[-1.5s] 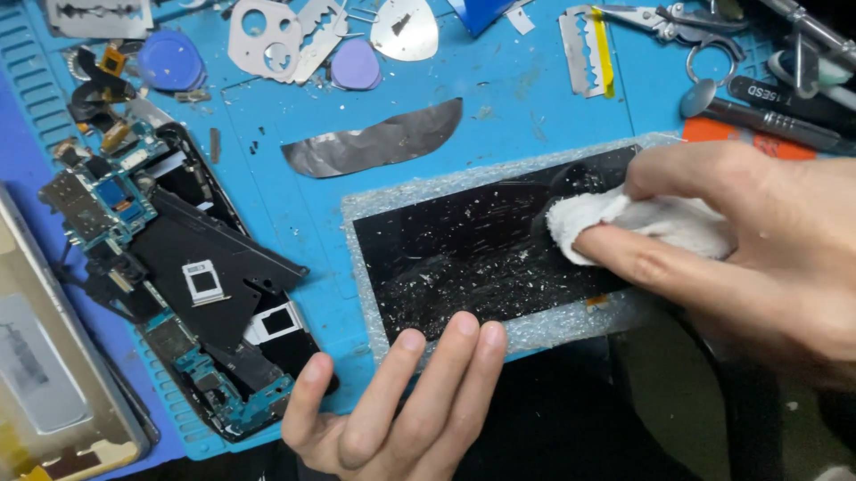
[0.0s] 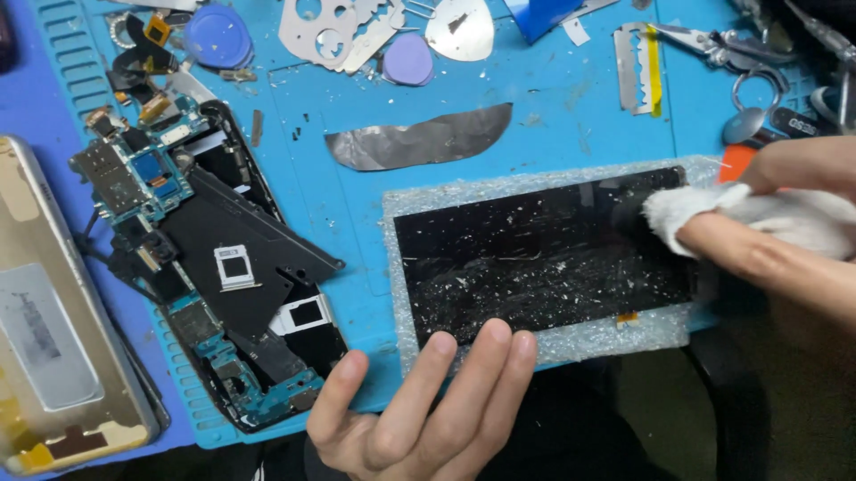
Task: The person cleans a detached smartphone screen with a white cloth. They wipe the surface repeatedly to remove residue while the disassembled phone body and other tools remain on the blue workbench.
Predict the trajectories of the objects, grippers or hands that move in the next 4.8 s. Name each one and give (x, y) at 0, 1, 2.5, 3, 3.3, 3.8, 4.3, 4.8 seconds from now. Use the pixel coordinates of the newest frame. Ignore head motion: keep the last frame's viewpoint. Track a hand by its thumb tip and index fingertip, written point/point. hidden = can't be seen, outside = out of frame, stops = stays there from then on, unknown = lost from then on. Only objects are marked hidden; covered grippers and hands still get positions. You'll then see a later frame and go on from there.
white cleaning cloth: (742, 212) (706, 212) (688, 208) (710, 189) (701, 189) (729, 183) (773, 183) (764, 189)
left hand: (520, 335)/(527, 340) (517, 336)/(529, 335) (514, 358)/(526, 331) (522, 346)/(535, 332) (518, 346)/(531, 335) (521, 353)/(537, 337) (523, 344)/(532, 332) (525, 352)/(532, 340)
right hand: (657, 246)/(661, 218) (656, 248)/(689, 232) (659, 244)/(679, 225) (645, 222)/(676, 211) (688, 223)/(664, 208) (659, 234)/(655, 209) (660, 191)/(661, 185) (660, 199)/(637, 189)

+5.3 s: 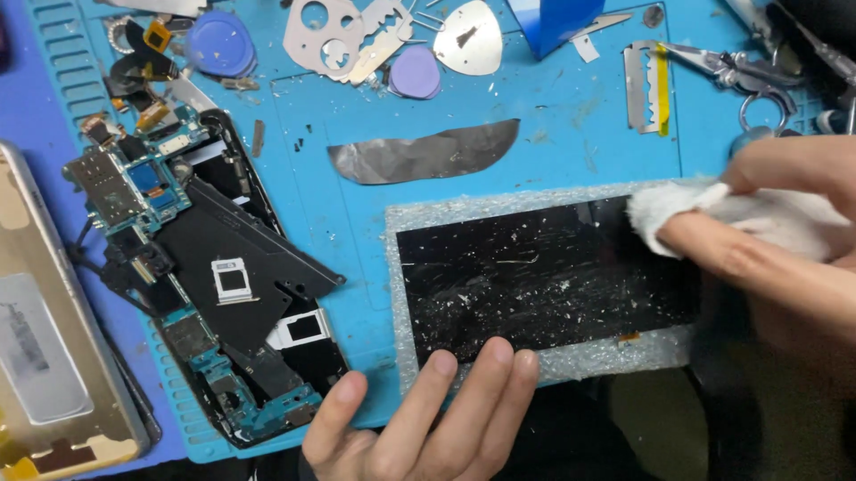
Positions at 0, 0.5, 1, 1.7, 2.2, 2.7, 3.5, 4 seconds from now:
white cleaning cloth: (733, 212) (707, 231) (721, 232) (762, 231) (777, 237) (766, 242) (749, 221) (760, 211)
right hand: (689, 249)/(648, 219) (680, 264)/(684, 246) (697, 285)/(691, 262) (725, 273)/(714, 256) (666, 262)/(696, 251) (694, 277)/(721, 265) (701, 260)/(714, 251) (740, 217)/(718, 233)

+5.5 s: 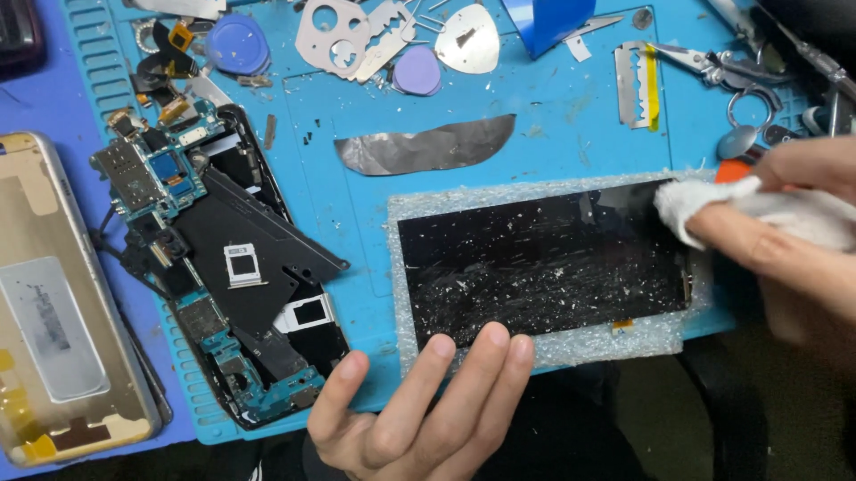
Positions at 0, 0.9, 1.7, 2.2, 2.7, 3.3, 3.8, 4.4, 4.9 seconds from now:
white cleaning cloth: (754, 208) (742, 218) (750, 236) (738, 244) (736, 253) (737, 242) (721, 248) (742, 251) (739, 265)
right hand: (675, 229)/(697, 242) (691, 241)/(705, 230) (727, 273)/(696, 252) (687, 285)/(696, 258) (703, 293)/(703, 270) (700, 300)/(688, 256) (673, 286)/(685, 277) (724, 275)/(702, 257) (656, 290)/(691, 290)

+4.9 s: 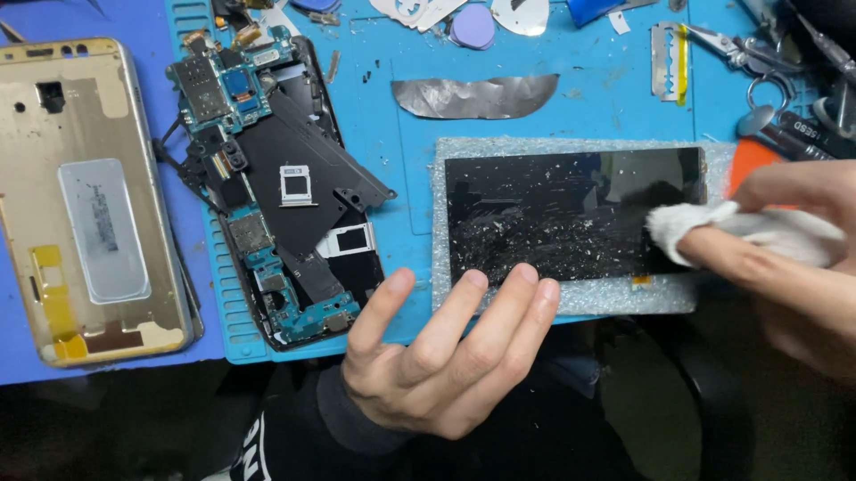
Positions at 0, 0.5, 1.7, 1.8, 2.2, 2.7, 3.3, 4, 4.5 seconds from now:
white cleaning cloth: (744, 228) (745, 213) (706, 232) (735, 229) (681, 227) (710, 220) (691, 211) (728, 221) (716, 228)
left hand: (534, 290)/(554, 285) (528, 296)/(548, 292) (514, 300)/(531, 300) (513, 301)/(529, 304) (509, 298)/(530, 295) (519, 306)/(535, 305) (512, 303)/(529, 301) stops
right hand: (666, 252)/(697, 256) (751, 257)/(723, 210) (734, 288)/(659, 244) (716, 274)/(676, 242) (708, 272)/(650, 234) (705, 271)/(646, 229) (664, 248)/(661, 229) (663, 243)/(690, 234) (658, 248)/(691, 247)

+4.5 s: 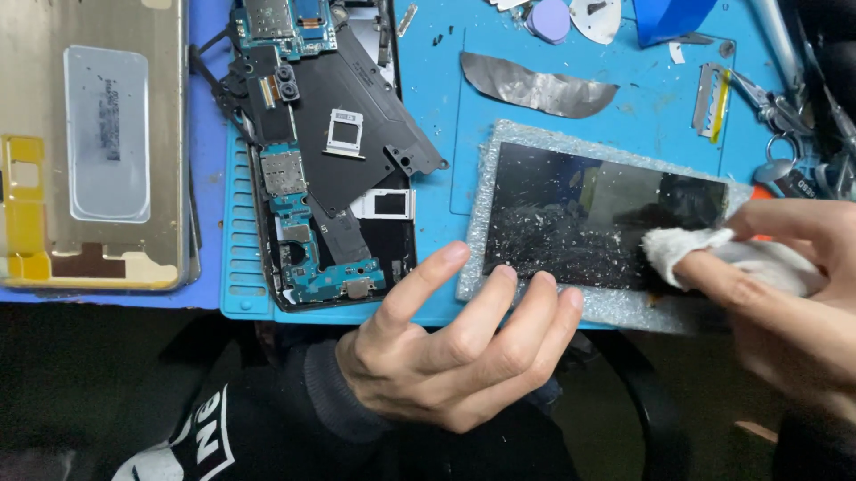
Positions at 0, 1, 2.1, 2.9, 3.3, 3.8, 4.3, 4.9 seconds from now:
white cleaning cloth: (732, 254) (699, 246) (717, 260) (706, 261) (747, 252) (726, 258) (709, 251) (710, 230)
right hand: (676, 266)/(702, 270) (667, 276)/(694, 244) (678, 285)/(702, 255) (670, 278)/(694, 273) (690, 271)/(706, 267) (669, 276)/(696, 276) (660, 266)/(683, 274) (673, 263)/(678, 262)

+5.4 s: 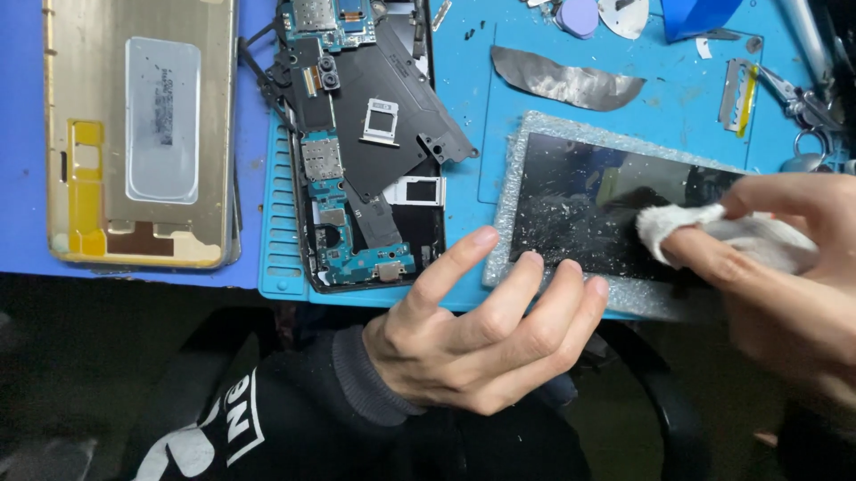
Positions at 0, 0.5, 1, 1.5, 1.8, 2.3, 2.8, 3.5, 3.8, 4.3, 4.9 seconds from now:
white cleaning cloth: (725, 231) (723, 241) (739, 245) (733, 243) (731, 238) (737, 243) (731, 245) (730, 252) (738, 252) (716, 258) (734, 258)
right hand: (686, 263)/(690, 254) (672, 260)/(699, 269) (700, 279)/(693, 249) (674, 266)/(684, 255) (693, 275)/(676, 255) (681, 270)/(706, 259) (687, 274)/(680, 240) (673, 262)/(697, 285) (672, 265)/(704, 285) (667, 276)/(672, 263) (686, 306)/(677, 259)

